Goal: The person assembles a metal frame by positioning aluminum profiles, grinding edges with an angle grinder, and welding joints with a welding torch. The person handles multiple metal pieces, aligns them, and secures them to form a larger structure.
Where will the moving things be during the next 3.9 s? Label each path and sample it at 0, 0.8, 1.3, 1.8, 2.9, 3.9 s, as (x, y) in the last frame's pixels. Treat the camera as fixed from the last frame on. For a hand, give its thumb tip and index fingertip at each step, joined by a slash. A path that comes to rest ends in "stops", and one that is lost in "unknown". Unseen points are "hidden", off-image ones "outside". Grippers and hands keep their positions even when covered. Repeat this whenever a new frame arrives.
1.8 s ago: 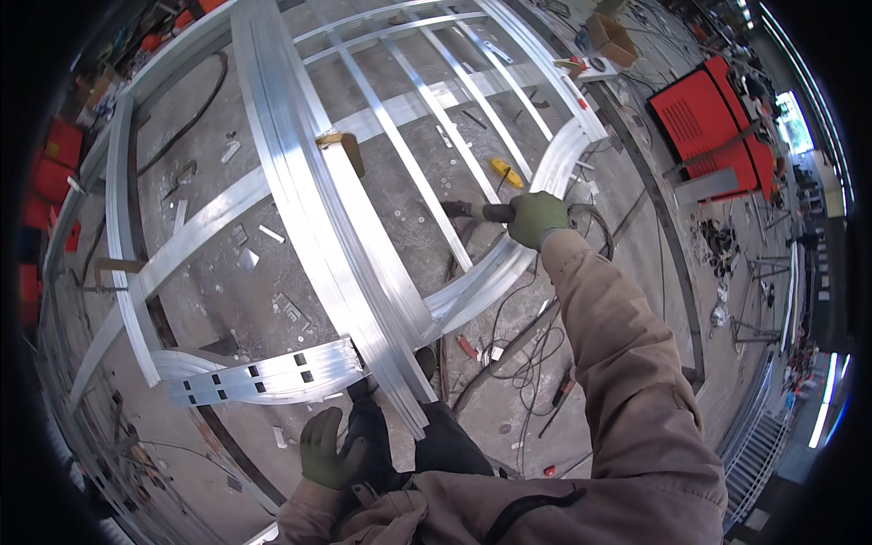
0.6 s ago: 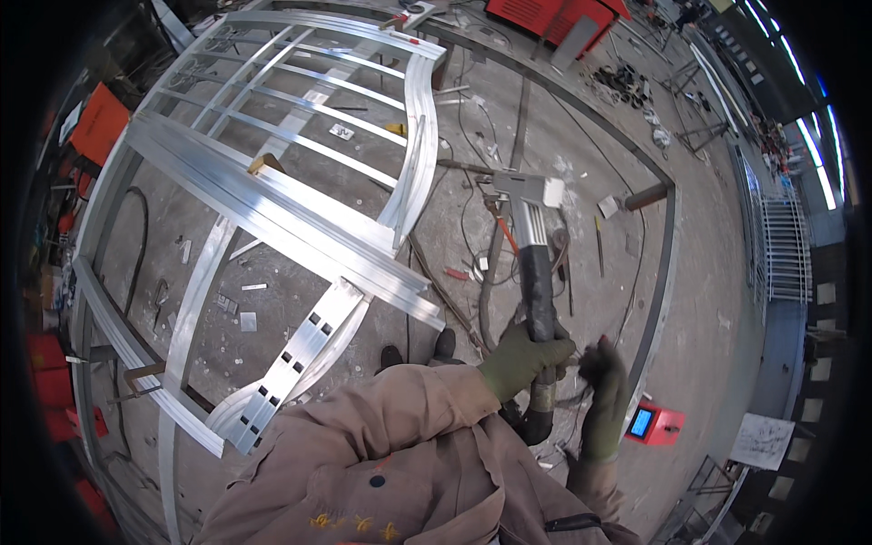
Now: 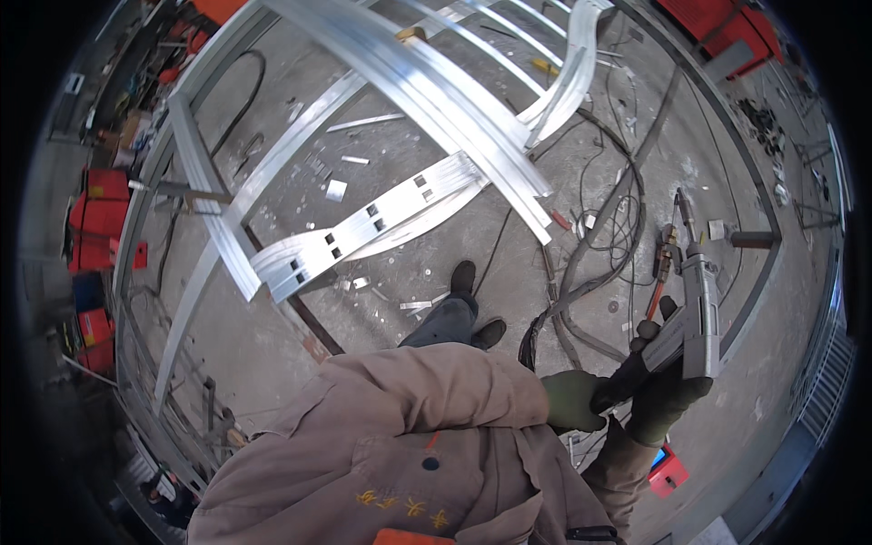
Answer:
silver handheld welding gun: (696, 307) (524, 198) (521, 187) (512, 179) (513, 182) (519, 180)
left hand: (601, 427)/(608, 397) (455, 201)/(428, 159) stops
right hand: (712, 371)/(684, 302) (552, 207)/(529, 219) (544, 184)/(525, 206) (533, 176)/(519, 196) (525, 187)/(518, 204) (532, 175)/(528, 199)

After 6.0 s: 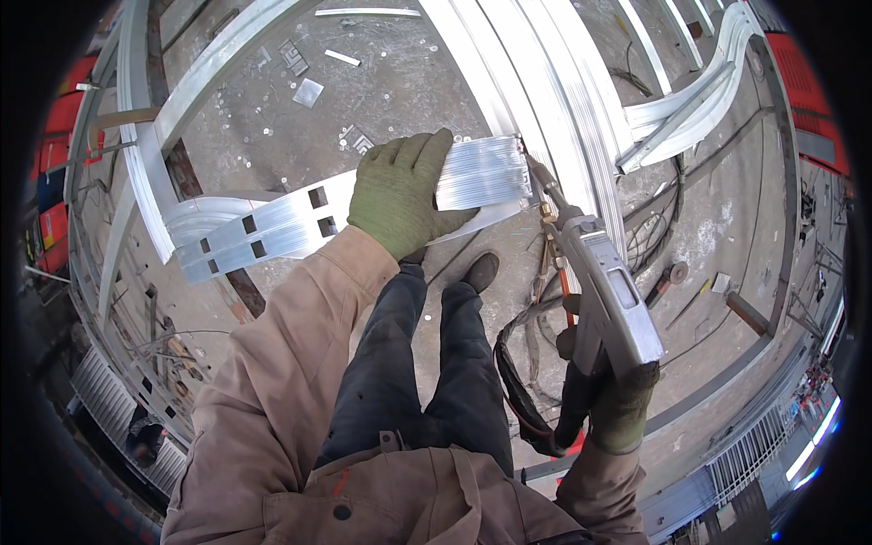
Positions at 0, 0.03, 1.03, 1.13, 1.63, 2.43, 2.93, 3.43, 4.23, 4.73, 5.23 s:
silver handheld welding gun: (605, 289) (604, 287) (595, 282) (596, 285) (603, 303) (596, 284) (597, 293) (603, 286) (593, 268) (591, 271) (592, 285)
right hand: (651, 362)/(594, 294) (649, 360)/(594, 291) (616, 343)/(585, 292) (612, 352)/(589, 292) (621, 378)/(589, 306) (627, 351)/(581, 297) (611, 360)/(584, 303) (630, 362)/(592, 289) (630, 339)/(583, 281) (624, 332)/(575, 292) (590, 335)/(570, 309)

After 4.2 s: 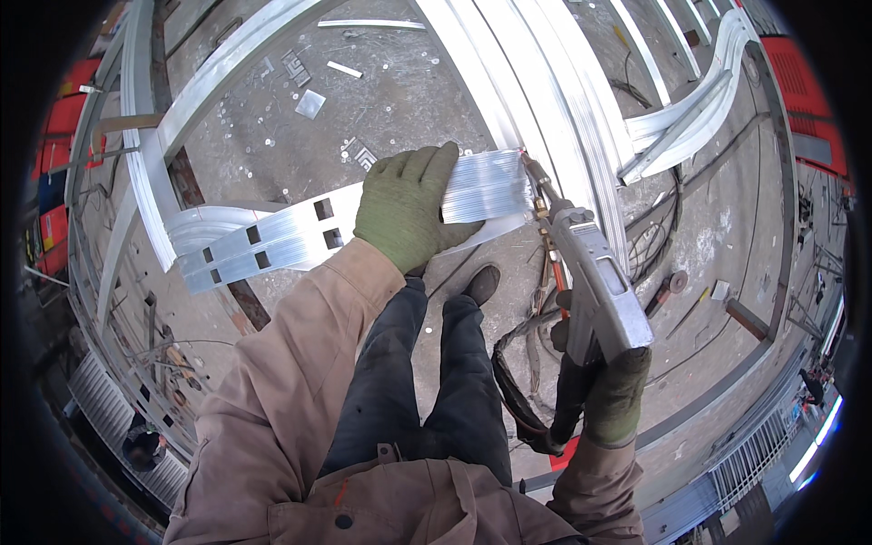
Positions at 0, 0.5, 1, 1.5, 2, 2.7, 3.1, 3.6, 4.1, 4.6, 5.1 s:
silver handheld welding gun: (598, 279) (596, 282) (596, 296) (612, 335) (601, 325) (599, 318) (598, 323) (602, 345) (602, 317) (598, 316) (596, 325)
right hand: (636, 347)/(587, 292) (630, 340)/(580, 303) (595, 344)/(575, 319) (641, 395)/(596, 328) (628, 391)/(592, 324) (614, 387)/(587, 328) (615, 389)/(582, 335) (609, 409)/(594, 342) (629, 387)/(596, 318) (615, 383)/(583, 325) (613, 394)/(583, 334)

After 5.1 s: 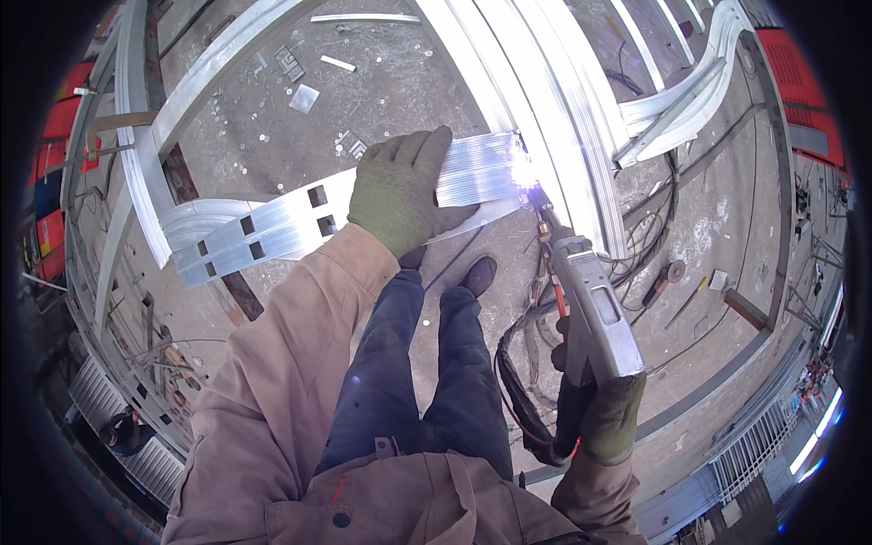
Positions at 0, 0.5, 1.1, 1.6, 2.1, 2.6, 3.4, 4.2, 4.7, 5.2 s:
silver handheld welding gun: (595, 307) (611, 332) (597, 298) (593, 295) (591, 321) (590, 298) (587, 319) (593, 297) (590, 299) (598, 330)
right hand: (615, 375)/(582, 318) (643, 395)/(599, 329) (628, 371)/(591, 301) (620, 360)/(583, 307) (604, 386)/(580, 324) (601, 368)/(582, 310) (602, 389)/(579, 327) (627, 364)/(583, 308) (603, 362)/(579, 320) (609, 391)/(589, 328)

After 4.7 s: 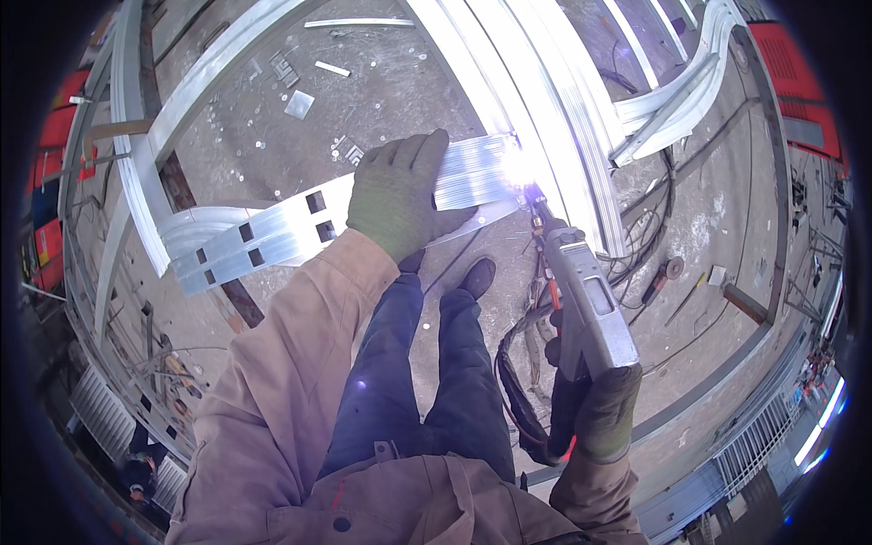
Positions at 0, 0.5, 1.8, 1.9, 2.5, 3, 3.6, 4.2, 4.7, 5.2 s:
silver handheld welding gun: (590, 298) (599, 328) (595, 313) (596, 317) (603, 302) (597, 293) (593, 298) (600, 305) (592, 295) (586, 303)
right hand: (605, 360)/(580, 319) (611, 388)/(589, 327) (614, 380)/(586, 325) (610, 381)/(587, 325) (640, 369)/(596, 306) (631, 357)/(593, 299) (620, 365)/(584, 308) (634, 373)/(591, 305) (623, 361)/(585, 303) (609, 371)/(578, 316)

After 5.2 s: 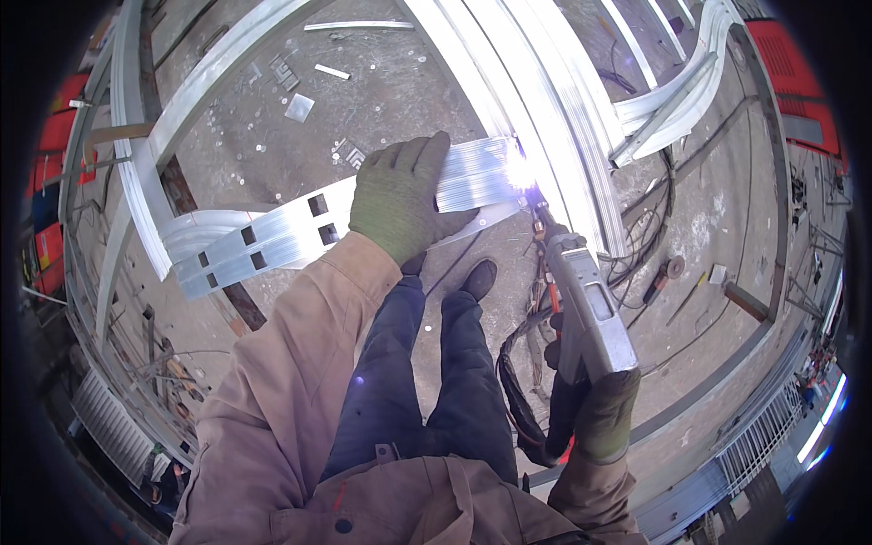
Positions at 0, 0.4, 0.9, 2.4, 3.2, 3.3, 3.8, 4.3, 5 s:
silver handheld welding gun: (589, 302) (602, 367) (592, 378) (587, 373) (572, 352) (571, 344) (584, 320) (591, 280) (581, 257)
aluminum strip with square holes: (334, 217) (339, 215) (332, 224) (327, 216) (324, 192) (325, 195) (326, 202) (325, 210) (324, 212)
left hand: (467, 211)/(441, 135) (462, 216)/(440, 132) (420, 227)/(392, 149) (414, 239)/(398, 165) (389, 129)/(375, 158) (392, 127)/(372, 151) (427, 203)/(393, 115) (428, 215)/(405, 135) (432, 217)/(404, 138)
right hand: (612, 370)/(580, 316) (605, 433)/(588, 361) (606, 444)/(584, 376) (582, 428)/(573, 366) (559, 398)/(560, 352) (575, 402)/(558, 343) (610, 386)/(564, 318) (638, 353)/(572, 294) (628, 324)/(572, 269)

